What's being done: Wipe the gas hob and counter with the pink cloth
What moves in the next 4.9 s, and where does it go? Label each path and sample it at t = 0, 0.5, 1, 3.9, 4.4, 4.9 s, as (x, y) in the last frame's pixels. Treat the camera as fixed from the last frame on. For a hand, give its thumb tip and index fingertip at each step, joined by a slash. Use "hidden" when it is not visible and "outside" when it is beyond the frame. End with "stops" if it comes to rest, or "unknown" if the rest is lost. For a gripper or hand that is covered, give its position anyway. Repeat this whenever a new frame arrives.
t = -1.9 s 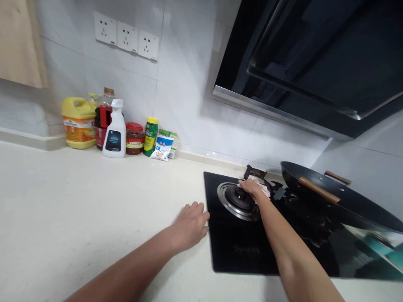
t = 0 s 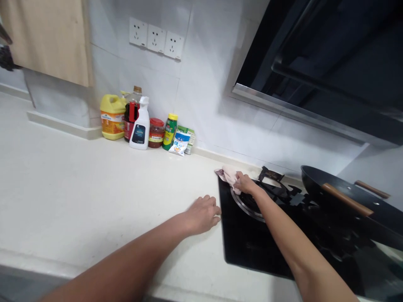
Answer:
pink cloth with purple stripe: (229, 178) (229, 180) (232, 195) hidden (289, 223) (279, 208)
right hand: (236, 186)/(236, 179) (238, 191)/(235, 190) (245, 205)/(239, 196) unknown

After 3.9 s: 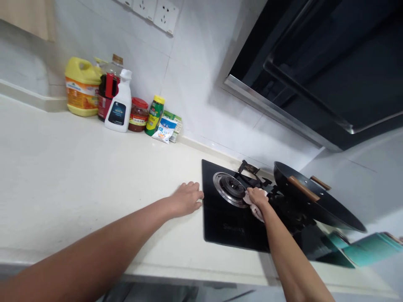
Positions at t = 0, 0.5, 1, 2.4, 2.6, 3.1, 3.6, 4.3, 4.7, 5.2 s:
pink cloth with purple stripe: hidden (258, 209) (251, 197) (239, 214) (239, 213) (227, 209) (225, 206) (208, 183) (208, 173) (221, 199)
left hand: (200, 203)/(202, 202) (199, 204)/(202, 202) (199, 203)/(201, 201) (201, 205)/(203, 201) (205, 207)/(211, 197) (210, 216)/(219, 199) (209, 219)/(215, 204) (199, 200)/(204, 184) (198, 197)/(202, 185) (205, 202)/(211, 192)

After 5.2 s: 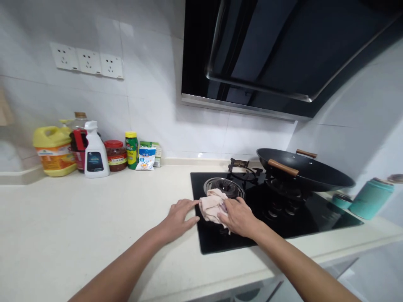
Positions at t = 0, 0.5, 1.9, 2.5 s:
pink cloth with purple stripe: (213, 206) (221, 208) (239, 203) (243, 205)
left hand: (196, 217)/(201, 204) (199, 216)/(202, 208) (195, 213)/(196, 212) (195, 215)/(197, 214)
right hand: (219, 212)/(223, 208) (211, 215)/(214, 201) (244, 209)/(236, 206) (237, 205)/(235, 206)

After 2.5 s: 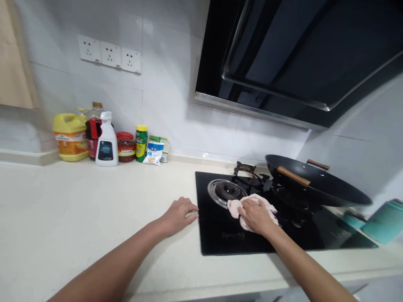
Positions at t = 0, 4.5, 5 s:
pink cloth with purple stripe: (247, 210) (251, 192) (251, 191)
left hand: (198, 214)/(200, 213) (196, 224)/(202, 214) (197, 224)/(202, 214)
right hand: (241, 209)/(238, 210) (256, 179)/(259, 184) (247, 177)/(256, 184)

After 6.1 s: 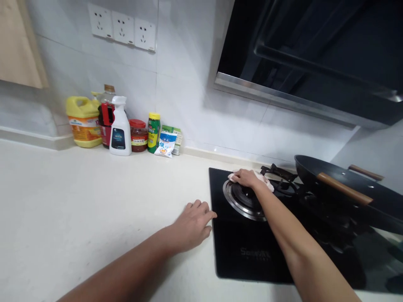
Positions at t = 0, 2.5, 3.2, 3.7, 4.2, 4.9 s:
pink cloth with purple stripe: (258, 179) hidden (234, 207) (220, 182) (227, 175) (224, 173)

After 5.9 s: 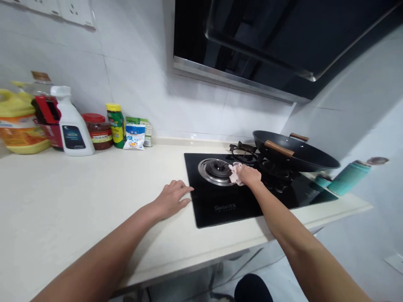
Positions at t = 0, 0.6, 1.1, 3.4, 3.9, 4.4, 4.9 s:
pink cloth with purple stripe: (237, 174) (213, 205) (226, 244) (247, 293) (239, 301) (220, 292) (193, 231)
left hand: (188, 199)/(193, 191) (189, 204)/(192, 193) (213, 252)/(208, 226) (229, 260)/(223, 266) (165, 297)/(164, 300) (130, 260)/(119, 284) (118, 172)/(116, 174)
right hand: (237, 167)/(241, 170) (216, 192)/(218, 190) (228, 225)/(225, 214) (276, 254)/(266, 246) (287, 247)/(276, 240) (265, 218)/(255, 214) (231, 160)/(229, 161)

